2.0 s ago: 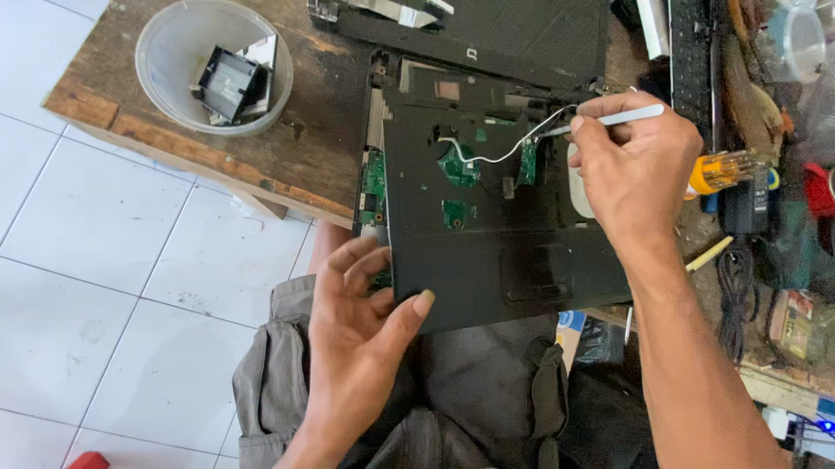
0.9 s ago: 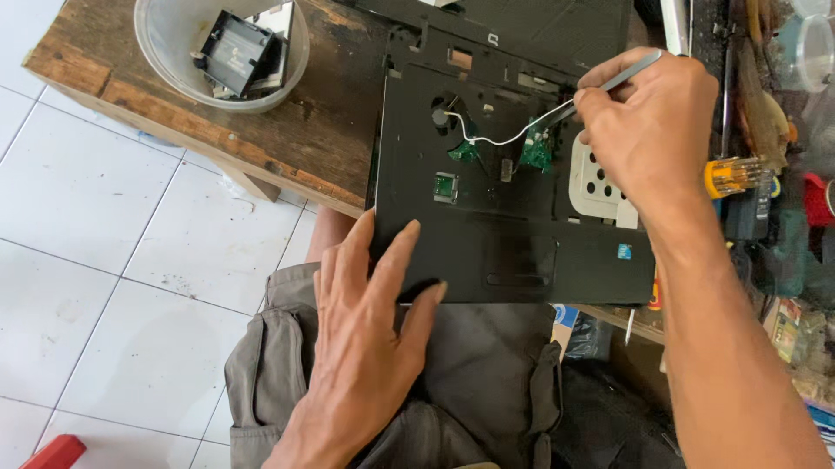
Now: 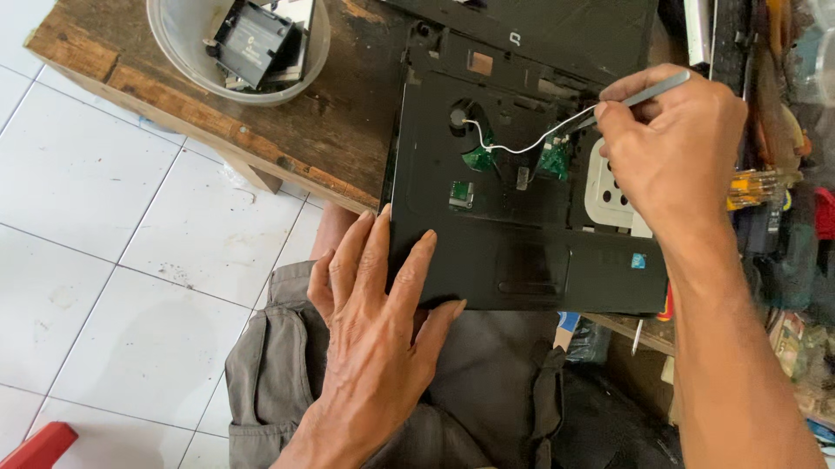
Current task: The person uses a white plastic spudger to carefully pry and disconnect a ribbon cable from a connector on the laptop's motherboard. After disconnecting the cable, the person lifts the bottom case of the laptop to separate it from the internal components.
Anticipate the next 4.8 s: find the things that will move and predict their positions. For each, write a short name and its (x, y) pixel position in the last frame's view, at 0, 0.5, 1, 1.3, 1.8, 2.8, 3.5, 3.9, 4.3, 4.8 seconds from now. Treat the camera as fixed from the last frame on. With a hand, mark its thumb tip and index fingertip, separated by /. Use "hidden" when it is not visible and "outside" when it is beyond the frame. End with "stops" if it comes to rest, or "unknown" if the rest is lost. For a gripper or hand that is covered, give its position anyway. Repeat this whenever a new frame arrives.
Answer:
silver metal tweezers: (629, 102) (633, 105) (631, 108) (627, 109) (628, 114) (631, 160) (652, 131) (657, 114) (648, 103) (649, 96)
right hand: (608, 112)/(599, 116) (609, 111)/(603, 116) (609, 115)/(599, 134) (605, 119)/(594, 118) (605, 127)/(599, 126) (611, 155)/(614, 150) (624, 132)/(625, 132) (628, 121)/(634, 118) (618, 110)/(620, 112) (618, 104)/(626, 100)

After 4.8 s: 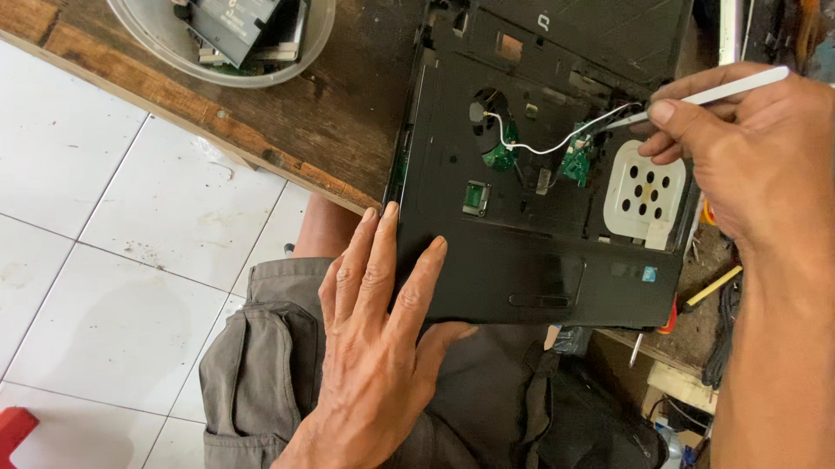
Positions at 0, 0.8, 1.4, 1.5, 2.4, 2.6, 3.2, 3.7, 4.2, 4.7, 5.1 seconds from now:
silver metal tweezers: (689, 102) (686, 102) (689, 116) (689, 118) (700, 134) (697, 129) (691, 129) (688, 130) (671, 127) (687, 124) (681, 107)
left hand: (469, 330)/(444, 249) (464, 328)/(437, 249) (463, 325)/(435, 247) (464, 326)/(436, 247) (465, 328)/(435, 249) (463, 324)/(437, 247) (465, 327)/(436, 248) (461, 325)/(437, 247) (462, 326)/(439, 248) (463, 326)/(437, 248) (456, 317)/(426, 247)
right hand: (652, 107)/(662, 104) (647, 109)/(650, 111) (655, 122)/(656, 121) (653, 121)/(657, 122) (667, 128)/(674, 131) (664, 129)/(669, 133) (662, 133)/(659, 133) (660, 132)/(655, 131) (639, 130)/(634, 141) (655, 129)/(651, 131) (645, 111)/(648, 118)

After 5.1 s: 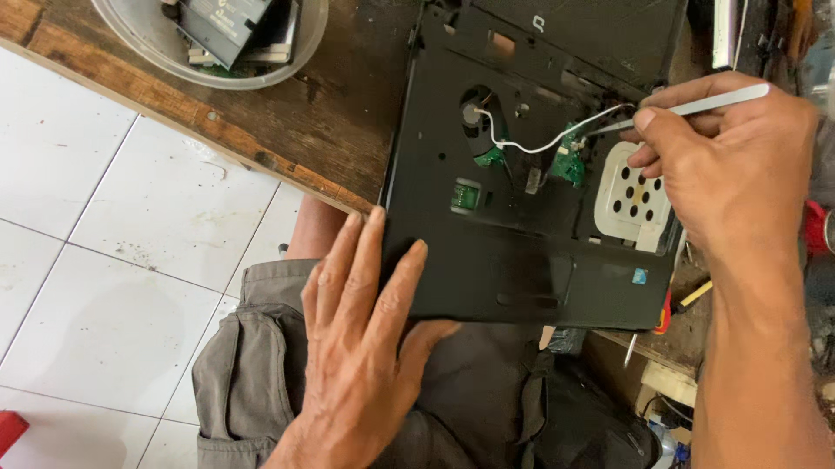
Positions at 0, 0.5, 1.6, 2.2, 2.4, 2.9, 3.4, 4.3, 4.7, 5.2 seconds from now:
silver metal tweezers: (678, 111) (680, 117) (693, 127) (696, 134) (702, 140) (696, 132) (692, 127) (695, 114) (693, 122) (690, 124)
left hand: (453, 321)/(423, 251) (456, 331)/(428, 268) (608, 226)/(605, 138) (605, 216)/(590, 151) (602, 213)/(598, 150) (582, 211)/(588, 151) (572, 209)/(583, 143) stops
right hand: (642, 115)/(645, 121) (650, 127)/(646, 123) (659, 138)/(650, 142) (661, 142)/(651, 142) (670, 146)/(662, 144) (661, 142)/(654, 139) (658, 138)/(651, 139) (655, 129)/(657, 133) (658, 134)/(653, 138) (659, 135)/(652, 137)

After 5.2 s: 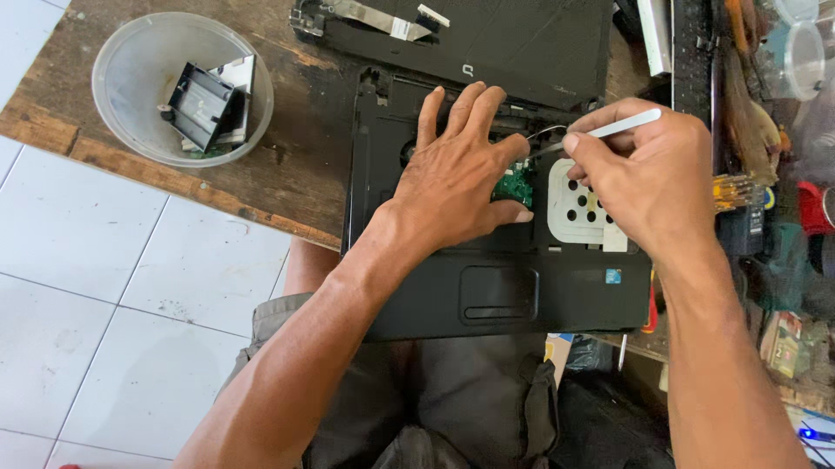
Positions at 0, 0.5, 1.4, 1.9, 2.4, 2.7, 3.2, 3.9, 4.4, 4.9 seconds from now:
silver metal tweezers: (596, 133) (603, 132) (603, 131) (593, 138) (599, 142) (601, 137) (603, 133) (601, 123) (603, 117) (590, 125)
right hand: (573, 146)/(568, 148) (575, 145)/(575, 140) (575, 143)/(576, 139) (569, 147)/(565, 151) (574, 148)/(572, 149) (575, 145)/(575, 143) (573, 139)/(576, 138) (572, 132)/(573, 134) (577, 127)/(578, 129) (562, 139)/(562, 140)

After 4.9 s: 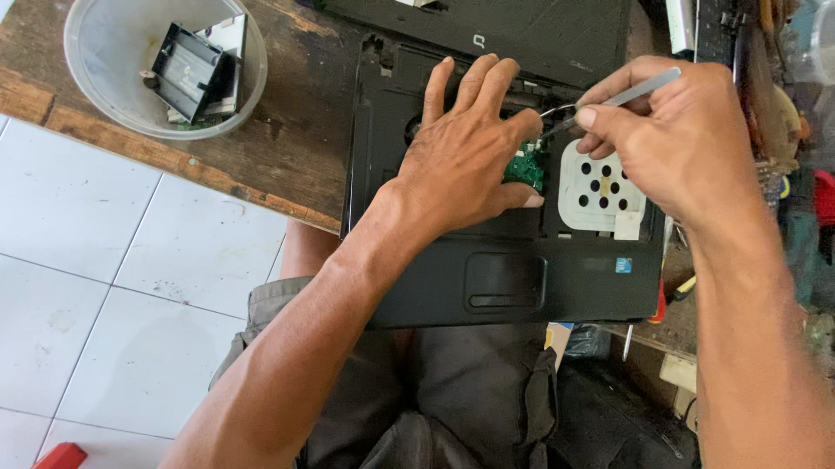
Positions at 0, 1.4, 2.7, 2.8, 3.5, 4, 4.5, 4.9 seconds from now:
silver metal tweezers: (613, 103) (629, 125) (618, 87) (616, 84) (631, 113) (624, 137) (637, 130) (645, 125)
left hand: (532, 208)/(528, 142) (540, 195)/(540, 137) (535, 199)/(531, 132) (531, 209)/(523, 136) (538, 195)/(543, 123) (531, 210)/(532, 135) (526, 163)/(529, 130) (526, 137)/(535, 143)
right hand: (581, 118)/(582, 119) (601, 131)/(603, 126) (587, 105)/(590, 105) (586, 106)/(589, 104) (593, 121)/(599, 121) (595, 140)/(600, 137) (610, 131)/(621, 129) (624, 123)/(631, 125)

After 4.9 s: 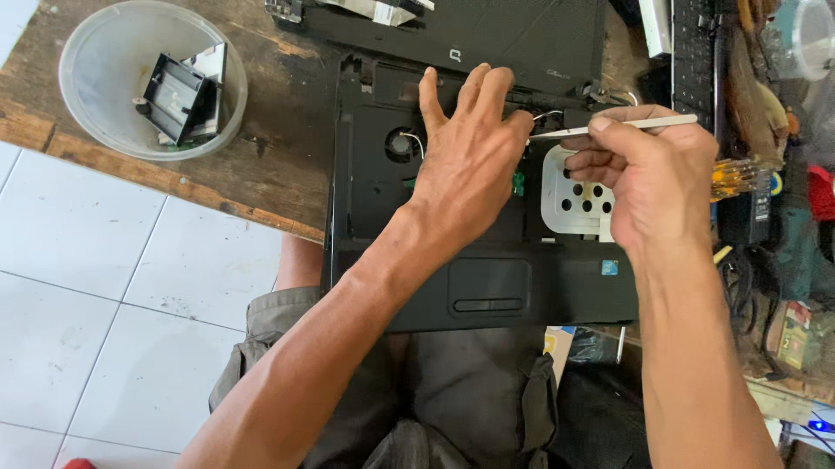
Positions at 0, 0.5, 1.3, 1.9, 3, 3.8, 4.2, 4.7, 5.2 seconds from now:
silver metal tweezers: (614, 128) (622, 126) (622, 146) (610, 126) (578, 105) (590, 111) (592, 118) (594, 115) (605, 110)
left hand: (502, 144)/(511, 150) (525, 130)/(520, 147) (521, 146)/(512, 175) (489, 160)/(499, 152) (485, 146)/(494, 145) (491, 144)/(499, 141) (499, 138)/(506, 132) (487, 156)/(494, 148) (504, 139)/(509, 127)
right hand: (594, 127)/(601, 129) (597, 127)/(601, 128) (601, 143)/(604, 144) (578, 131)/(582, 130) (552, 120)/(550, 124) (560, 123)/(560, 124) (562, 129)/(559, 130) (561, 127)/(559, 126) (568, 124)/(569, 120)

